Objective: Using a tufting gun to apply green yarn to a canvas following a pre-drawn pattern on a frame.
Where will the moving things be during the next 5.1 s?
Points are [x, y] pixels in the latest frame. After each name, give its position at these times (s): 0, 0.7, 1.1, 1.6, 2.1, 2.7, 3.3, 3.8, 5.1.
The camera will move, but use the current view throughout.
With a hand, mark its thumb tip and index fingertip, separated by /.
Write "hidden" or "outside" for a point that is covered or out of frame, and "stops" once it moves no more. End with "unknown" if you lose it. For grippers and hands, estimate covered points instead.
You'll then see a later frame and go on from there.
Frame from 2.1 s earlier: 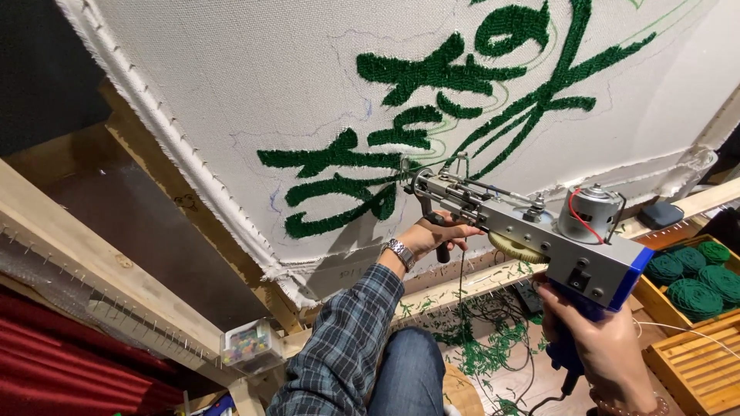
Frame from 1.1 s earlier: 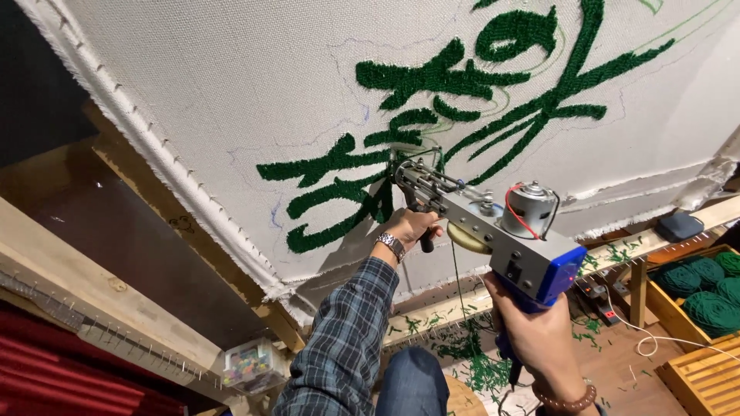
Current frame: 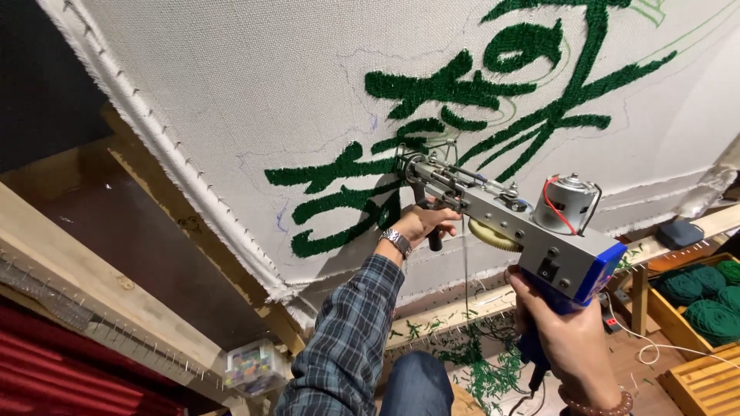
silver and blue tufting gun: [526, 230] [588, 256] [612, 263] [618, 269] [576, 264] [549, 247] [505, 237] [515, 227] [578, 268]
left hand: [461, 214]/[454, 214] [494, 239]/[501, 241] [504, 242]/[513, 244] [514, 255]/[521, 260] [492, 264]/[497, 263] [480, 242]/[489, 242] [448, 215]/[435, 221] [453, 207]/[447, 208] [494, 255]/[478, 260]
right hand: [514, 286]/[518, 289] [591, 325]/[594, 328] [613, 332]/[623, 330] [620, 337]/[623, 331] [577, 327]/[585, 339] [549, 311]/[555, 319] [496, 292]/[502, 293] [503, 284]/[512, 285] [578, 334]/[582, 338]

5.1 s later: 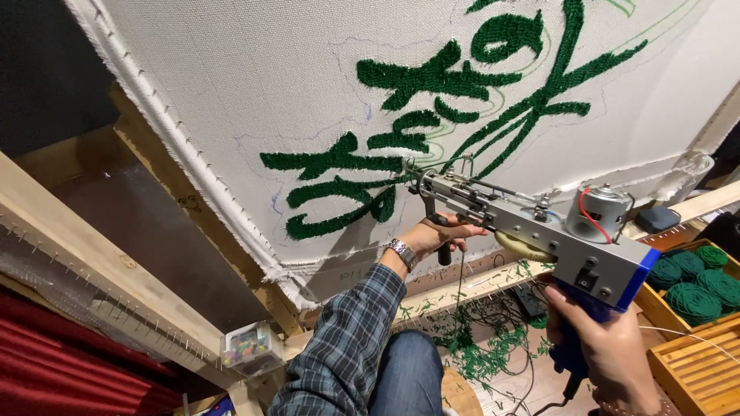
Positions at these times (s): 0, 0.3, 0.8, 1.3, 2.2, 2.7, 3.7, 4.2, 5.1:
silver and blue tufting gun: [550, 237] [539, 236] [510, 226] [486, 217] [500, 203] [551, 223] [533, 234] [498, 222] [495, 212]
left hand: [477, 230]/[462, 235] [471, 231]/[473, 235] [455, 216]/[444, 219] [433, 200]/[427, 203] [439, 190]/[429, 182] [470, 210]/[459, 213] [467, 222]/[447, 227] [441, 209]/[434, 214] [441, 192]/[429, 197]
right hand: [549, 294]/[553, 299] [538, 291]/[547, 296] [508, 280]/[515, 274] [474, 266]/[481, 267] [485, 248]/[490, 257] [548, 281]/[555, 280] [536, 291]/[540, 286] [492, 273]/[496, 274] [484, 259]/[492, 264]

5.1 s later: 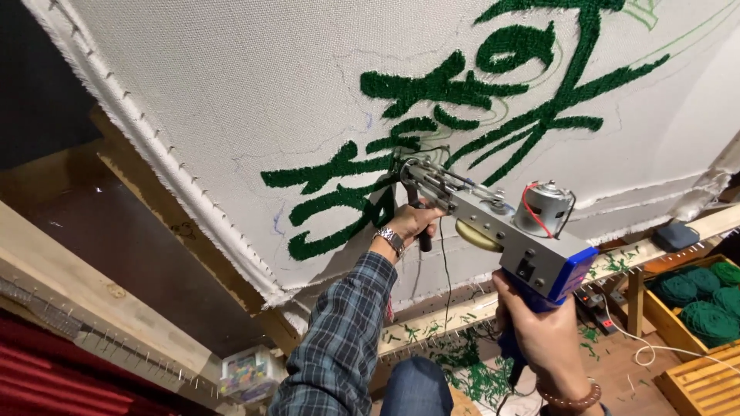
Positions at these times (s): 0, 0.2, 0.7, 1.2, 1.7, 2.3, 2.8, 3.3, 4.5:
silver and blue tufting gun: [506, 233] [509, 229] [536, 239] [594, 271] [611, 289] [636, 295] [629, 299] stops
left hand: [447, 209]/[434, 213] [447, 207]/[438, 214] [461, 225]/[466, 226] [500, 247]/[482, 261] [414, 196]/[410, 198] [409, 197]/[411, 197] [399, 185]/[399, 185] [415, 205]/[406, 202] [404, 191]/[408, 194]
right hand: [496, 286]/[504, 291] [498, 284]/[506, 283] [531, 302]/[537, 301] [594, 330]/[606, 336] [602, 345]/[612, 353] [625, 356]/[642, 354] [618, 358]/[627, 353] [620, 360]/[627, 360] [620, 362]/[632, 354]

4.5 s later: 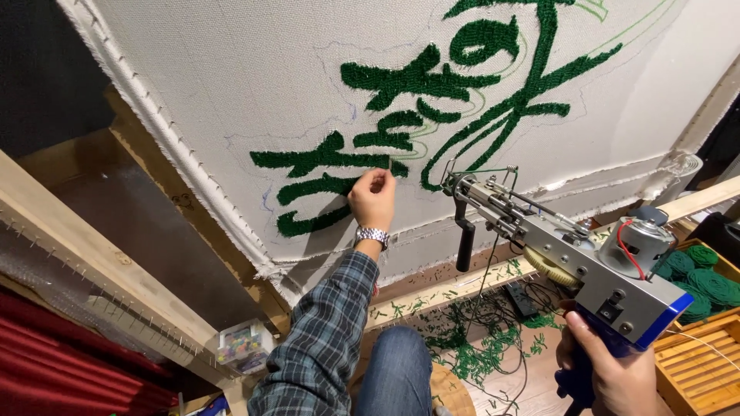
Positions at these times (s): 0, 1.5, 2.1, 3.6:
silver and blue tufting gun: [577, 261] [540, 255] [524, 239] [516, 233]
left hand: [387, 174]/[390, 176] [468, 245]/[445, 248] [459, 235]/[460, 235] [453, 229]/[448, 223]
right hand: [571, 313]/[582, 307] [535, 305]/[546, 310] [522, 285]/[532, 288] [514, 280]/[519, 285]

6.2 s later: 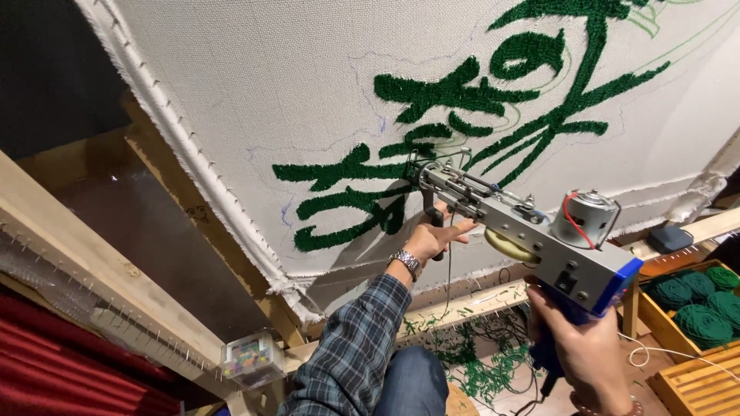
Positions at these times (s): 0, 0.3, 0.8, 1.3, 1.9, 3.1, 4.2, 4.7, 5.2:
silver and blue tufting gun: [539, 239] [572, 259] [580, 270] [561, 271] [554, 264] [502, 241] [563, 250] [588, 274] [576, 273]
left hand: [472, 221]/[474, 223] [489, 233]/[494, 241] [499, 243]/[494, 257] [486, 254]/[488, 264] [484, 257]/[487, 251] [451, 220]/[442, 234] [477, 233]/[484, 240] [496, 255]/[499, 257] [480, 258]/[472, 239]
right hand: [533, 301]/[538, 300] [566, 320]/[574, 320] [572, 329]/[586, 336] [560, 328]/[572, 324] [551, 317]/[558, 325] [491, 298]/[501, 291] [556, 308]/[565, 309] [583, 335]/[592, 339] [574, 333]/[582, 336]

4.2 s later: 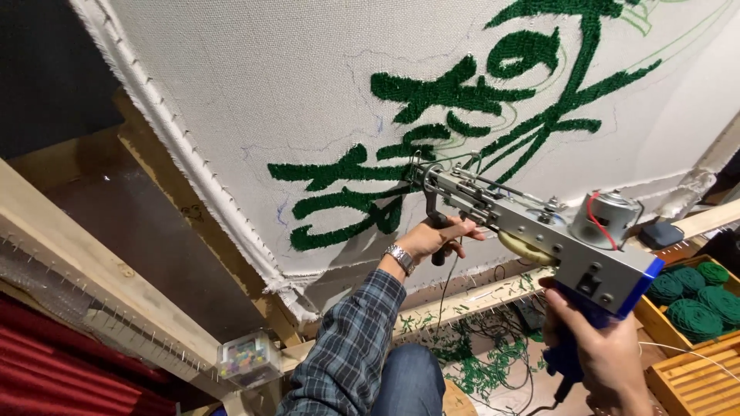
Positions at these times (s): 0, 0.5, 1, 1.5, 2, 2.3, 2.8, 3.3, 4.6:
silver and blue tufting gun: [555, 240] [579, 263] [568, 263] [588, 266] [576, 270] [574, 269] [559, 265] [541, 254] [498, 232]
left hand: [472, 225]/[479, 233] [490, 246]/[493, 249] [475, 250]/[467, 232] [413, 172]/[412, 172] [462, 249]/[451, 225] [483, 258]/[466, 248] [476, 244]/[467, 240] [469, 237]/[459, 232] [445, 209]/[434, 201]
right hand: [549, 297]/[557, 297] [575, 321]/[583, 325] [566, 320]/[574, 323] [581, 320]/[586, 320] [574, 327]/[580, 330] [574, 328]/[564, 322] [559, 327]/[567, 314] [540, 316]/[543, 302] [497, 293]/[513, 290]

